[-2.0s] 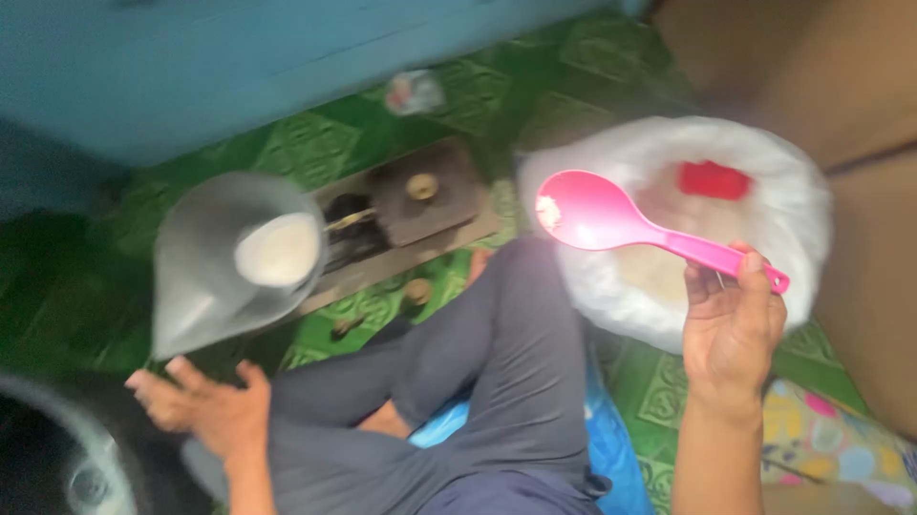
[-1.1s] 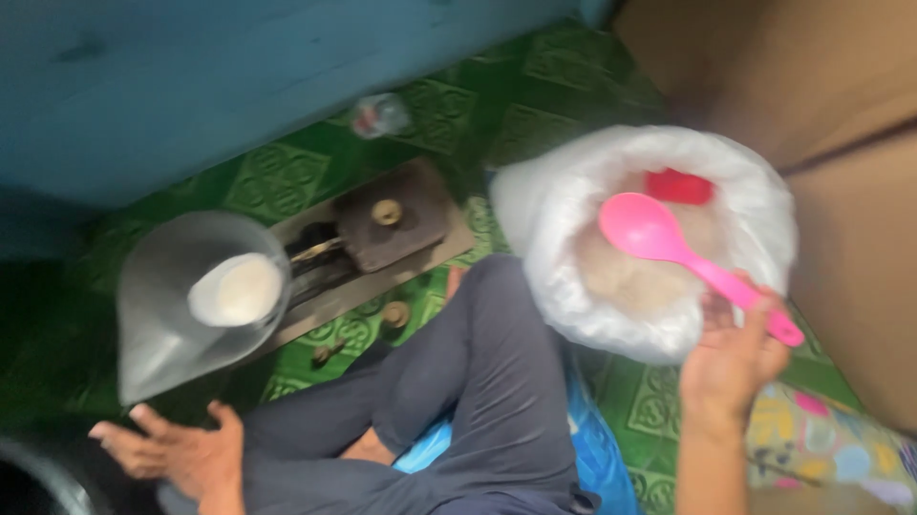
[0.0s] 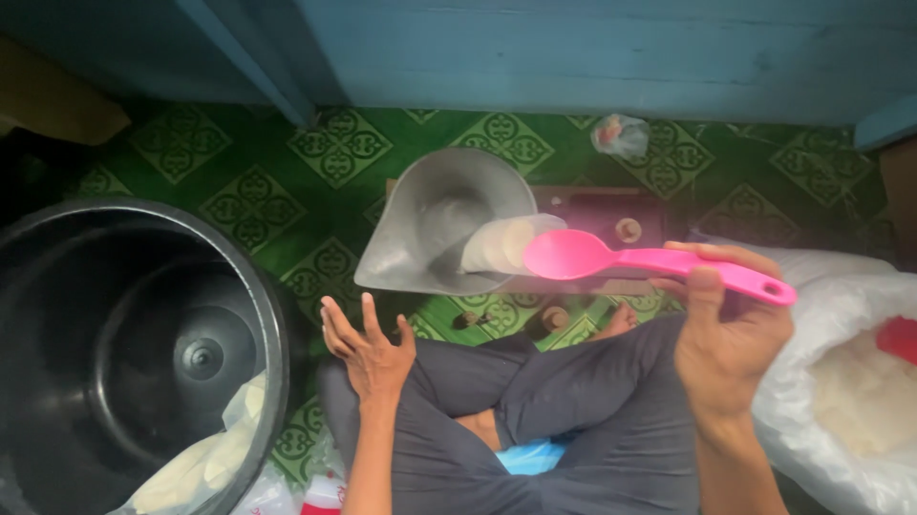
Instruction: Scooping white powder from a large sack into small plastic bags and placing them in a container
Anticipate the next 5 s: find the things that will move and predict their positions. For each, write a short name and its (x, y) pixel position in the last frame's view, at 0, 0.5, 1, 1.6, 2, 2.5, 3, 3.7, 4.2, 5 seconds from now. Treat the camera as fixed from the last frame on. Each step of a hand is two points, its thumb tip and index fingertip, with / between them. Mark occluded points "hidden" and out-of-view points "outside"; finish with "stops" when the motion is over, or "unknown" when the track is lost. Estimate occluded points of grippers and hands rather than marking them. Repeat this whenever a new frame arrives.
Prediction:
pink plastic spoon: (630, 259) (571, 241) (566, 245) (600, 264) (621, 270) (631, 271) stops
right hand: (704, 263)/(705, 252) (614, 242)/(619, 234) (624, 253)/(627, 239) (671, 286)/(671, 267) (702, 300)/(701, 281) (713, 304)/(713, 283) stops

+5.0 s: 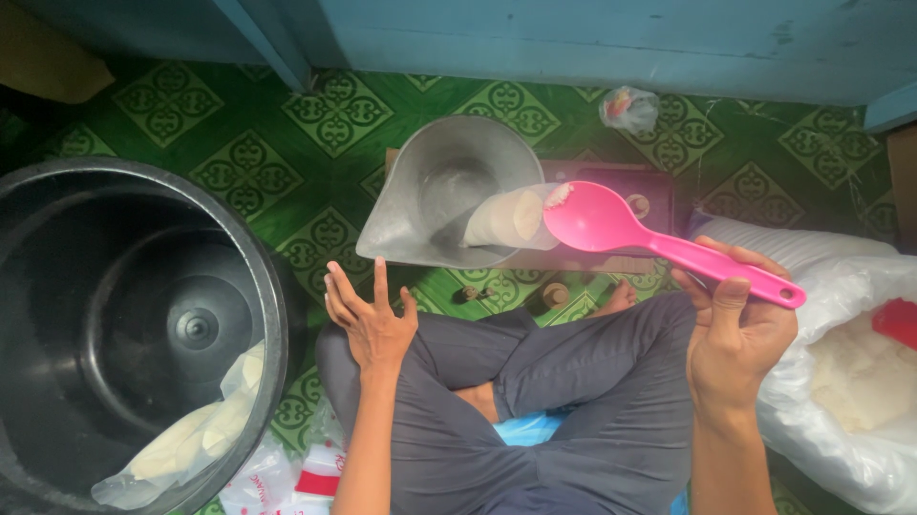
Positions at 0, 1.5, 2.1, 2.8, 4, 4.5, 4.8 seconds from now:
pink plastic spoon: (653, 242) (653, 241) (653, 241) (654, 239) (669, 245) (744, 269) (837, 307)
right hand: (738, 275)/(738, 255) (738, 275)/(736, 255) (738, 273)/(736, 254) (740, 272)/(738, 253) (761, 278)/(755, 258) (852, 317)/(833, 294) outside

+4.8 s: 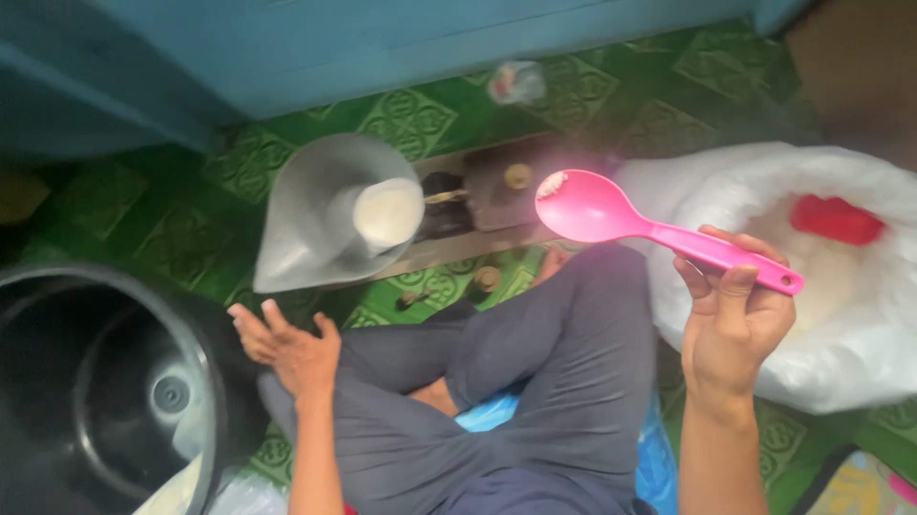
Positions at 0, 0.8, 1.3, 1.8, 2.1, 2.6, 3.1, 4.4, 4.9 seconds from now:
pink plastic spoon: (649, 229) (814, 303) (768, 262) (754, 271) stops
small plastic bag of white powder: (384, 215) (384, 215) (384, 215) (384, 215) (384, 215) (384, 215) (384, 211) (361, 208) (239, 270)
left hand: (312, 320)/(266, 305) (327, 320)/(281, 290) (335, 329)/(289, 301) (350, 335)/(323, 321) (364, 315)/(345, 295) (378, 259)/(363, 230) (368, 239)/(365, 234) (321, 240)/(324, 242) (174, 346)/(116, 311)
right hand: (746, 262)/(739, 242) (837, 329)/(837, 316) (773, 271)/(767, 265) (627, 347)/(630, 343) (498, 310)/(483, 330) (433, 171)/(401, 187) (404, 172)/(395, 178) (366, 165)/(364, 174) (190, 227)/(215, 255)

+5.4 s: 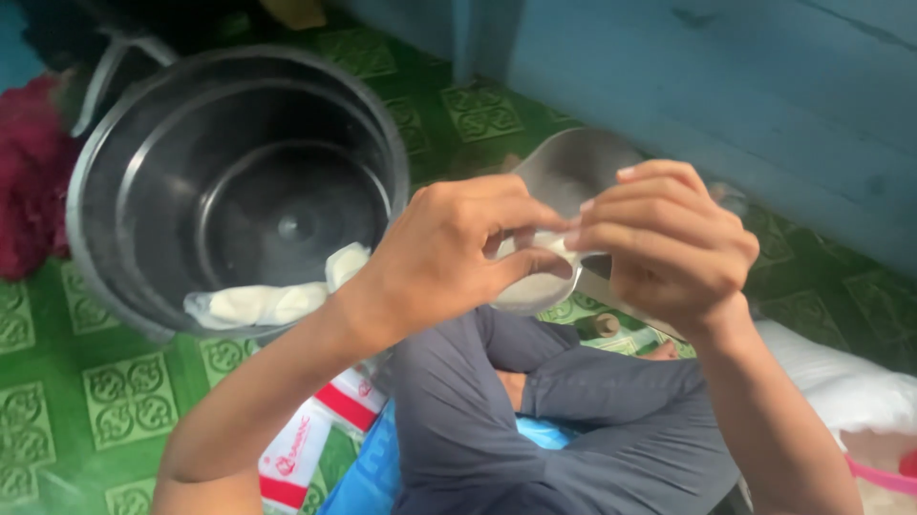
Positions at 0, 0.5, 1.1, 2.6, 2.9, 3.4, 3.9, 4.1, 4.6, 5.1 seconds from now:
small plastic bag of white powder: (534, 275) (418, 252) (364, 192) (377, 208) stops
opened red and white pack of plastic bags: (352, 399) (352, 399) (352, 399) (352, 399) (352, 399) (352, 399) (352, 399) (371, 370) (363, 373) (377, 435)
left hand: (573, 272)/(566, 231) (414, 220)/(403, 225) (354, 166)/(349, 185) (380, 200)/(362, 178) (343, 180)/(339, 168) (382, 324)/(384, 314) (380, 388)/(357, 328) (380, 380)/(354, 329) (368, 399)/(335, 381) (377, 420)/(339, 407)
right hand: (619, 209)/(574, 244) (454, 268)/(498, 223) (434, 385)/(439, 338) (427, 377)/(434, 332) (427, 376)/(433, 330) (429, 385)/(434, 337) (446, 389)/(446, 346) (449, 392)/(449, 348) (454, 402)/(452, 353) (530, 371)/(552, 314)

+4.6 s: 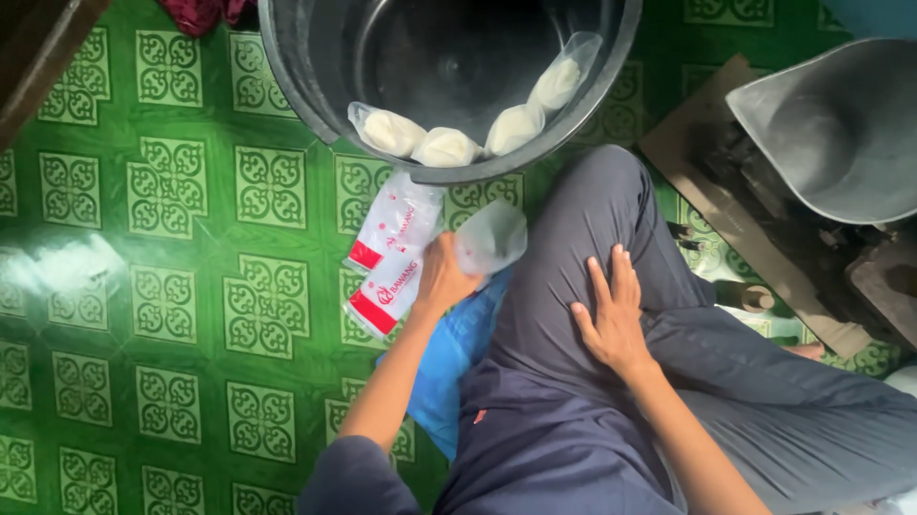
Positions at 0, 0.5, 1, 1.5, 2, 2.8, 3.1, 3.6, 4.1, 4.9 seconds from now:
opened red and white pack of plastic bags: (484, 243) (506, 307) (641, 329) (631, 302) (640, 283) (658, 270) (659, 282) (687, 281) (707, 281) (678, 295)
left hand: (479, 269)/(456, 240) (508, 293)/(477, 267) (614, 300)/(593, 268) (613, 309)/(619, 275) (622, 318)/(628, 265) (647, 322)/(642, 239) (641, 319)/(638, 240) (667, 329)/(667, 245) (669, 335)/(674, 246) (643, 326)/(646, 256)
right hand: (573, 306)/(591, 260) (653, 309)/(705, 262) (752, 319)/(756, 280) (645, 367)/(641, 380) (607, 310)/(604, 323) (616, 285)/(613, 295) (640, 313)/(640, 325) (684, 312)/(697, 318) (729, 307)/(737, 293) outside

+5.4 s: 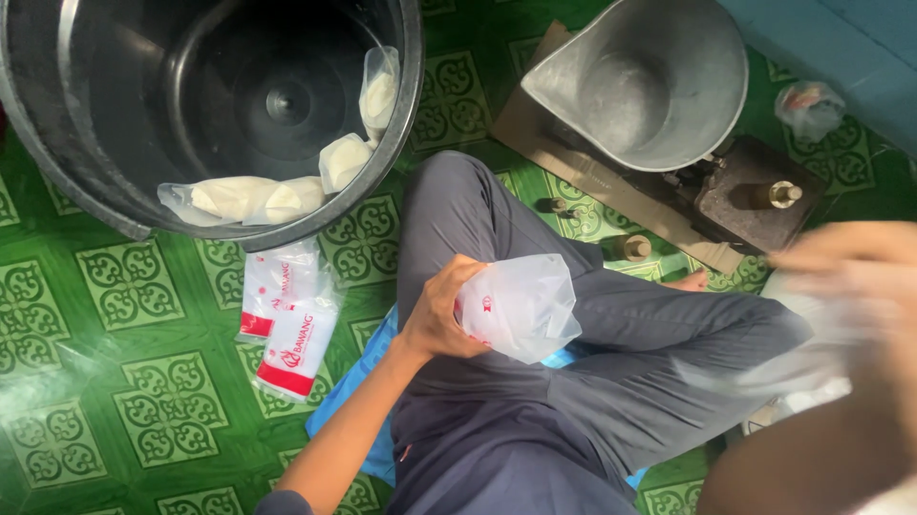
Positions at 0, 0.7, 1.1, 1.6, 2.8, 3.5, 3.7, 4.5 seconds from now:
opened red and white pack of plastic bags: (513, 308) (498, 305) (366, 291) (377, 269) (357, 267) stops
empty clear plastic bag: (696, 285) (716, 329) (716, 346) (629, 359) (563, 309) (567, 308) (568, 313) (588, 316)
empty clear plastic bag: hidden (644, 282) (614, 258) (571, 288) (464, 259) (468, 250) (470, 247) (456, 250)
left hand: (504, 332)/(486, 269) (495, 339)/(474, 271) (384, 329)/(337, 274) (385, 284)/(355, 241) (421, 248)/(401, 228) (482, 274)/(437, 236) (481, 260)/(423, 219) (575, 342)/(561, 272)

